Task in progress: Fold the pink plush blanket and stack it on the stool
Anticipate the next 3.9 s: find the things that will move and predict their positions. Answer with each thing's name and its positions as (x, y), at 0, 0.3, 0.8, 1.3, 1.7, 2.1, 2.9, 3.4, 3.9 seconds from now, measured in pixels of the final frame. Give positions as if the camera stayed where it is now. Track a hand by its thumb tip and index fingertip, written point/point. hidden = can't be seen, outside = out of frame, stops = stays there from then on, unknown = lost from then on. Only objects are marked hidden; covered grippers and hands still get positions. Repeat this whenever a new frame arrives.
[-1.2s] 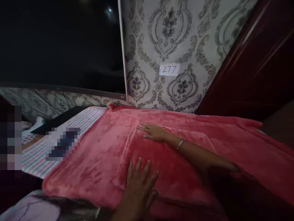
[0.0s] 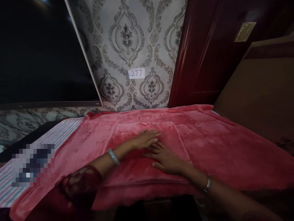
left hand: (157, 140)/(161, 135) (156, 135)/(158, 127) (170, 135)/(175, 130) (172, 128)/(173, 123) (173, 129)/(173, 123) (154, 131)/(155, 124) (115, 145)/(110, 135) (111, 155)/(104, 143) (99, 168)/(100, 148)
right hand: (149, 167)/(141, 154) (150, 165)/(143, 153) (157, 169)/(149, 153) (159, 171)/(151, 154) (158, 171)/(151, 155) (158, 171)/(150, 154) (188, 144)/(185, 143) (181, 151)/(181, 149) (191, 172)/(187, 147)

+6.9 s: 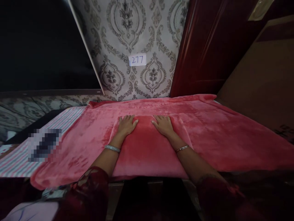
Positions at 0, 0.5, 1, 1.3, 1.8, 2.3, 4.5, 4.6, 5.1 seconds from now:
small folded pink plush blanket: (148, 144) (148, 144) (148, 144) (148, 144) (148, 144) (148, 144) (148, 134) (149, 134) (146, 135)
left hand: (137, 121)/(134, 116) (130, 119)/(127, 116) (124, 135)/(123, 125) (126, 150)/(126, 139) (128, 156)/(129, 144) (127, 154)/(127, 140) (114, 138)/(113, 130) (116, 139)/(113, 129) (148, 150)/(151, 136)
right hand: (152, 122)/(153, 117) (165, 118)/(166, 117) (157, 129)/(155, 118) (145, 145)/(141, 136) (141, 167)/(138, 167) (166, 140)/(162, 132) (184, 138)/(183, 131) (183, 140)/(183, 129) (175, 149)/(171, 135)

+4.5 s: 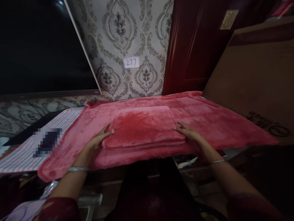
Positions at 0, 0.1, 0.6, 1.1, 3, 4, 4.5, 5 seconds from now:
small folded pink plush blanket: (143, 126) (144, 126) (142, 127) (142, 127) (158, 127) (160, 130) (156, 131) (212, 124)
left hand: (114, 130)/(111, 125) (115, 132)/(112, 124) (144, 139)/(146, 126) (145, 145)/(146, 131) unknown
right hand: (174, 127)/(173, 123) (173, 130)/(174, 121) (166, 136)/(162, 125) (164, 145)/(159, 135) (184, 132)/(198, 130) (189, 122)/(189, 119) (174, 114)/(174, 111) outside

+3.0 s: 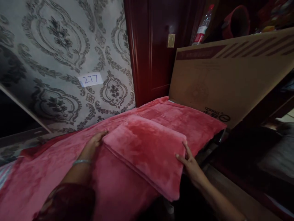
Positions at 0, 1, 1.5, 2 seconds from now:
small folded pink plush blanket: (147, 150) (154, 158) (149, 161) (220, 155)
right hand: (176, 149)/(184, 138) (176, 135)/(173, 129) (161, 131)/(157, 126) outside/(273, 112)

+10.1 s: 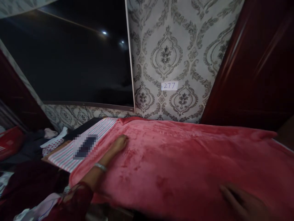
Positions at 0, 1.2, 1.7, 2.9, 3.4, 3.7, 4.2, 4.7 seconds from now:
large pink plush blanket: (184, 165) hidden (178, 153) (185, 148) (191, 149) (196, 150) (198, 148) (192, 151)

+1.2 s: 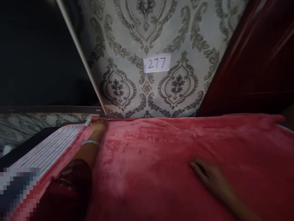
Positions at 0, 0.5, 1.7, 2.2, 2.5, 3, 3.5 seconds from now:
large pink plush blanket: hidden (180, 173) (186, 157) (196, 160) (203, 160) (203, 156) (195, 159)
right hand: (192, 163)/(193, 171) (189, 156)/(190, 160) outside outside outside outside (277, 134)/(273, 127)

